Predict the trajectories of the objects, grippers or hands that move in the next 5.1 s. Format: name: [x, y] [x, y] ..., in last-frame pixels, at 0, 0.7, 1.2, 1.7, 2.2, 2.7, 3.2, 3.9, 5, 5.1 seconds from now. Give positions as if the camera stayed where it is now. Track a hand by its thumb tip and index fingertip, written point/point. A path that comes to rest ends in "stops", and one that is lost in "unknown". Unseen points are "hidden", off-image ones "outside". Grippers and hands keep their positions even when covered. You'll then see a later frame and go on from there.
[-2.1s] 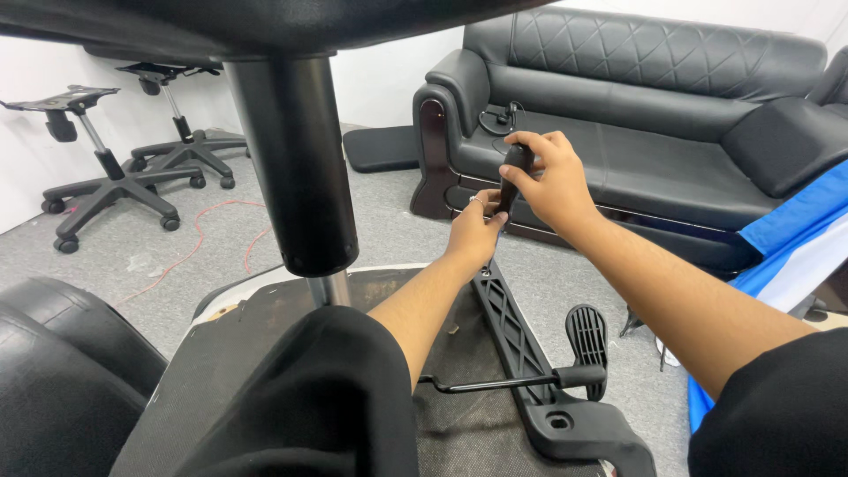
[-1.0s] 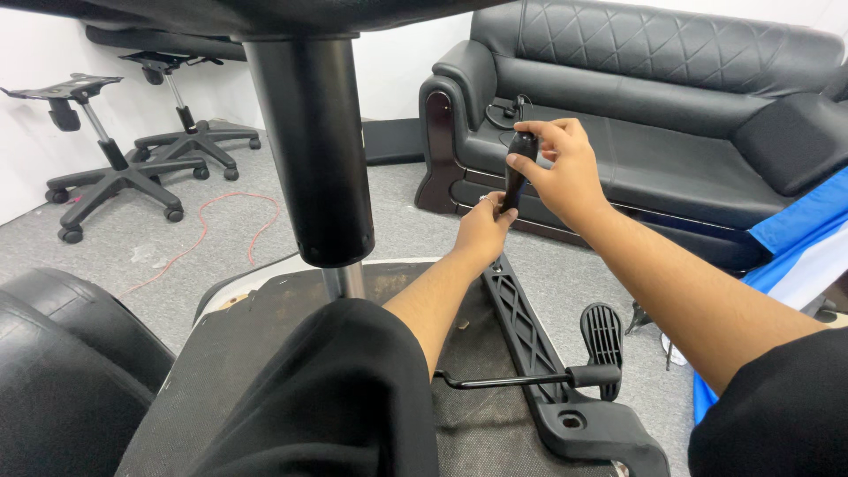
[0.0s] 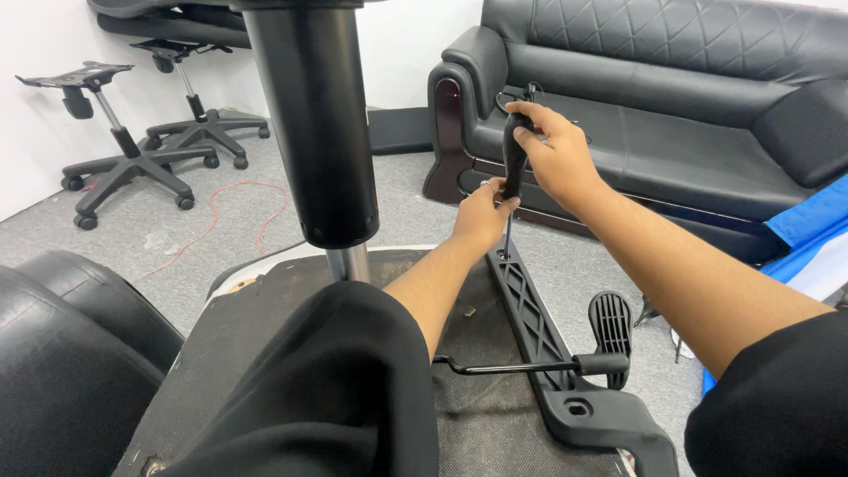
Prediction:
right hand: [516, 131]/[509, 106] [511, 143]/[510, 114] [519, 143]/[522, 111] [520, 137]/[517, 101] [525, 138]/[524, 104] [518, 134]/[520, 114] [521, 138]/[521, 100] [518, 138]/[521, 96] [517, 140]/[530, 115] [520, 137]/[530, 108]

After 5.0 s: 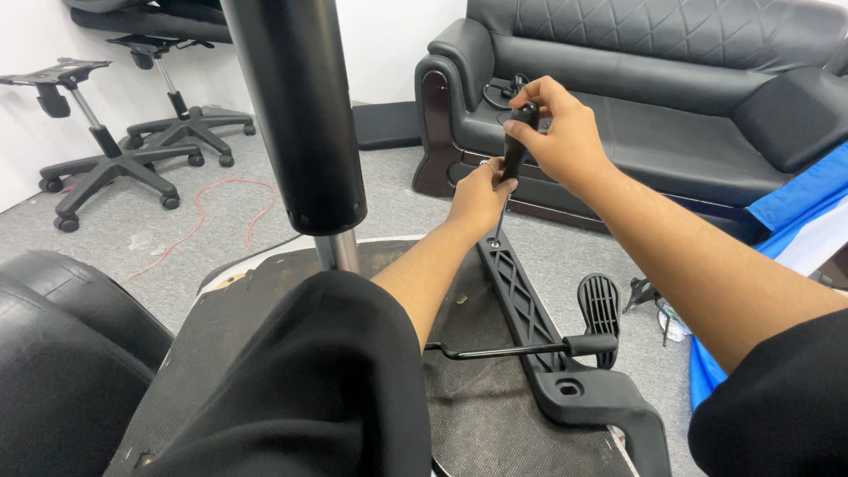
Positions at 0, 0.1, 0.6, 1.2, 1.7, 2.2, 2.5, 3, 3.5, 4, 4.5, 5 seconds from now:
right hand: [509, 131]/[521, 106] [512, 128]/[522, 98] [509, 132]/[516, 99] [512, 130]/[521, 100] [509, 136]/[512, 101] [501, 131]/[499, 94] [507, 124]/[500, 88] [511, 126]/[513, 83] [506, 124]/[513, 87] [503, 130]/[510, 87] stops

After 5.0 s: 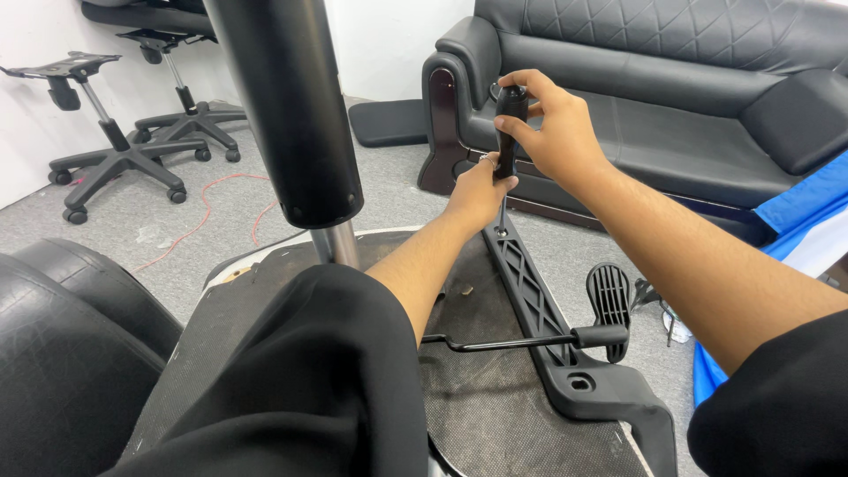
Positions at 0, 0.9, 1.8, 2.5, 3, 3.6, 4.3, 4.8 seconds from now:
left hand: [514, 179]/[509, 163] [511, 179]/[506, 161] [515, 165]/[508, 153] [525, 167]/[514, 159] [522, 165]/[506, 154] [517, 164]/[501, 157] [514, 166]/[498, 161] [521, 167]/[504, 157]
right hand: [499, 126]/[505, 85] [496, 128]/[503, 85] [510, 116]/[505, 83] [503, 117]/[521, 88] [503, 115]/[502, 82] [502, 120]/[497, 74] [500, 123]/[487, 89] [510, 118]/[502, 87]

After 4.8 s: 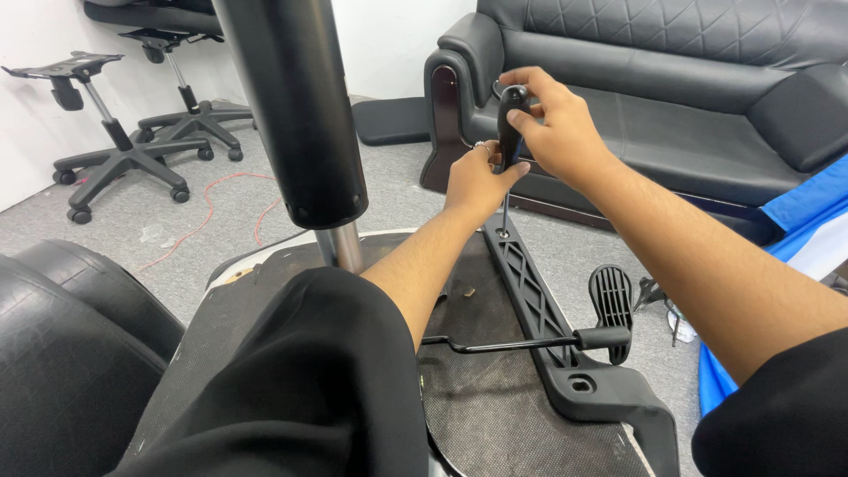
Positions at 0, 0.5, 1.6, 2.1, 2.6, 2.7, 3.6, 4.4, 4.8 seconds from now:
right hand: [514, 117]/[506, 86] [504, 125]/[500, 91] [499, 127]/[510, 102] [523, 123]/[521, 90] [520, 119]/[521, 87] [524, 115]/[517, 86] [523, 118]/[525, 86] [518, 123]/[525, 84] [519, 120]/[519, 83]

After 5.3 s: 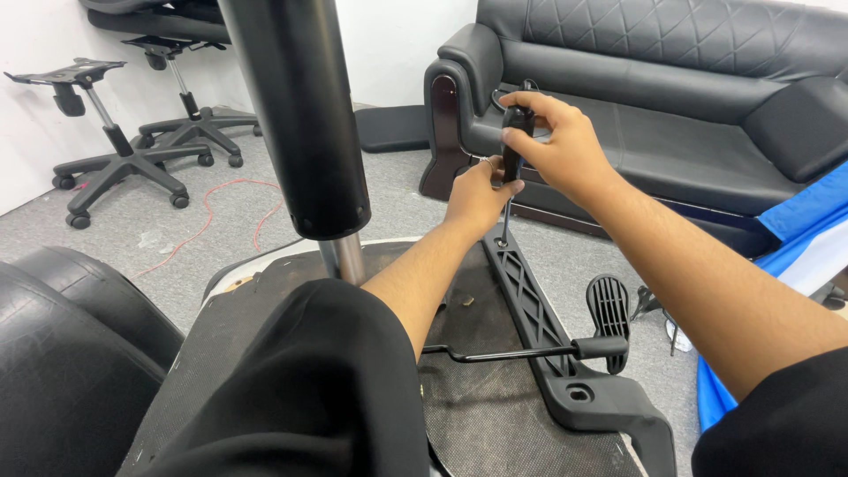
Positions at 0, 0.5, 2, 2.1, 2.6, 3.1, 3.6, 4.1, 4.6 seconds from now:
right hand: [507, 138]/[505, 103] [520, 128]/[514, 98] [513, 135]/[521, 100] [518, 132]/[521, 99] [510, 132]/[514, 101] [509, 134]/[515, 101] [513, 129]/[511, 96] [516, 125]/[511, 98] [516, 125]/[524, 100]

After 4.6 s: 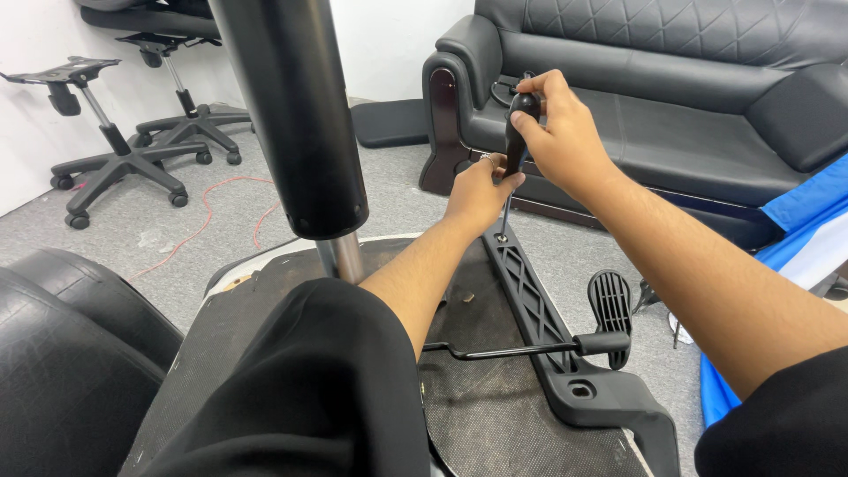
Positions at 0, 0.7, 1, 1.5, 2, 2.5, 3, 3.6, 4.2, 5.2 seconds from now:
right hand: [517, 117]/[524, 90] [510, 127]/[519, 89] [502, 130]/[508, 94] [507, 126]/[509, 92] [519, 122]/[512, 87] [509, 125]/[524, 100] [525, 117]/[522, 87] [527, 114]/[525, 81] [527, 117]/[523, 85] [518, 123]/[523, 88]

